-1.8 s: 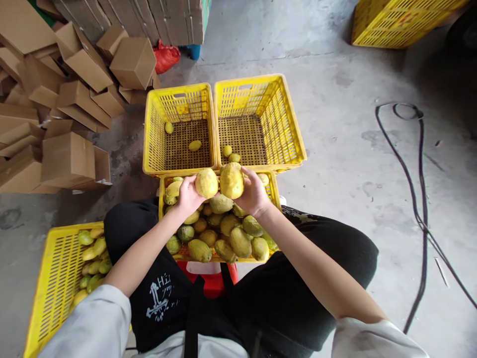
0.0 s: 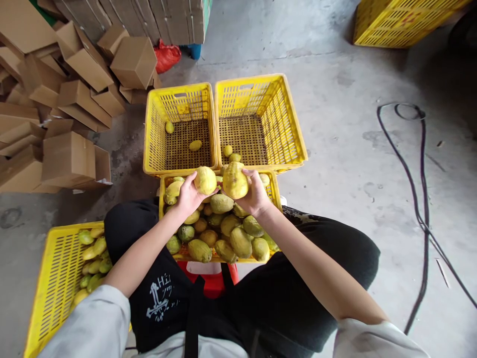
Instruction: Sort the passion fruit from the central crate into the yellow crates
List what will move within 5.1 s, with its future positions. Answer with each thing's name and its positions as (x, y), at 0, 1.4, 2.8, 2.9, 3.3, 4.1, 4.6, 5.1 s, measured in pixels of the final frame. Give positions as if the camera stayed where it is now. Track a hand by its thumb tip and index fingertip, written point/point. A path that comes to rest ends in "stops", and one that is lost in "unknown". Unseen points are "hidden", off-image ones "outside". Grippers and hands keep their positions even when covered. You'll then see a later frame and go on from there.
left hand: (196, 172)/(205, 171) (197, 173)/(206, 170) (201, 173)/(212, 174) (201, 173)/(212, 174) (195, 174)/(206, 170) (204, 176)/(209, 174) (198, 174)/(206, 172) (205, 177)/(205, 173)

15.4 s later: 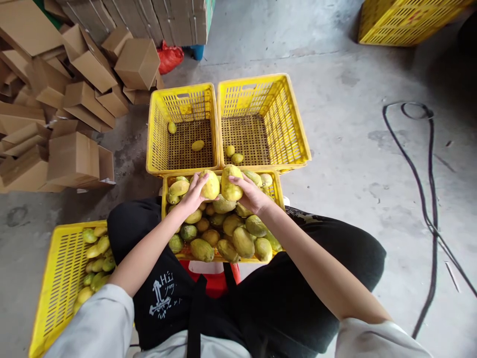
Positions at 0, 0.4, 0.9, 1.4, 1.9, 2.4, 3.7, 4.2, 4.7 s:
left hand: (208, 174)/(208, 176) (206, 174)/(210, 173) (205, 173)/(207, 172) (211, 176)/(210, 175) (205, 175)/(207, 175) (213, 179)/(208, 176) (215, 180)/(214, 180) (209, 176)/(210, 175) (217, 182)/(213, 177)
right hand: (230, 177)/(230, 172) (233, 174)/(231, 171) (233, 174)/(229, 174) (229, 177)/(231, 171) (234, 177)/(234, 172) (230, 177)/(232, 171) (224, 181)/(228, 174) (239, 175)/(238, 174) (227, 180)/(228, 176)

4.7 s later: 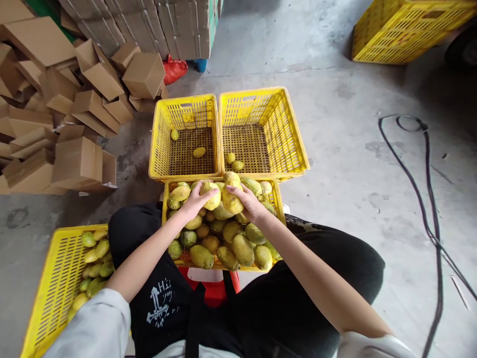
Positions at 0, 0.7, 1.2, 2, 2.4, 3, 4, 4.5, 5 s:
round yellow fruit: (211, 195) (212, 225) (234, 163) stops
large blemished yellow fruit: (233, 194) (198, 168) (192, 171) hidden hidden hidden hidden hidden hidden
green-yellow oval fruit: hidden hidden hidden hidden hidden hidden (185, 263) (181, 254) (191, 248)
left hand: (217, 188)/(213, 184) (220, 211)/(218, 215) (214, 172)/(231, 170) (221, 185)/(223, 175) (220, 195)/(221, 181) (222, 195)/(224, 186) (174, 250)/(190, 244) (173, 242)/(185, 241) (184, 235)/(195, 231)
right hand: (227, 186)/(228, 183) (235, 174)/(228, 172) (258, 188)/(260, 186) (233, 182)/(229, 172) (235, 184)/(225, 174) (235, 191)/(235, 178) (242, 247)/(235, 241) (242, 247)/(228, 239) (244, 246)/(234, 237)

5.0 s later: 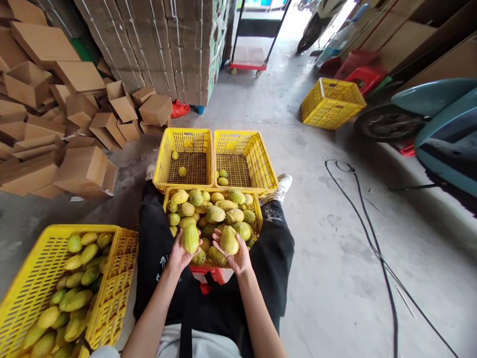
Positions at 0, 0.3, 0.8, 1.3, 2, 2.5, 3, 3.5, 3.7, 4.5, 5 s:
green-yellow oval fruit: (190, 239) (195, 239) (200, 241) (197, 236) (198, 238) (195, 237) (199, 236) stops
pale yellow oval fruit: (229, 241) (226, 242) (227, 237) (225, 233) (226, 238) (226, 234) (221, 234) stops
left hand: (185, 227)/(194, 225) (190, 227)/(199, 225) (199, 233)/(201, 227) (189, 227)/(201, 224) (193, 229)/(201, 224) (190, 227)/(201, 228) (192, 229)/(199, 221) (194, 227)/(201, 222) (195, 229)/(203, 224) (201, 237)/(204, 229) (193, 231)/(202, 227)
right hand: (235, 232)/(227, 227) (234, 232)/(221, 230) (232, 229)/(222, 227) (233, 230)/(223, 227) (234, 230)/(221, 227) (233, 231)/(226, 227) (231, 232)/(224, 224) (229, 234)/(223, 227) (226, 234)/(222, 225) (226, 234)/(223, 229) (230, 231)/(223, 225)

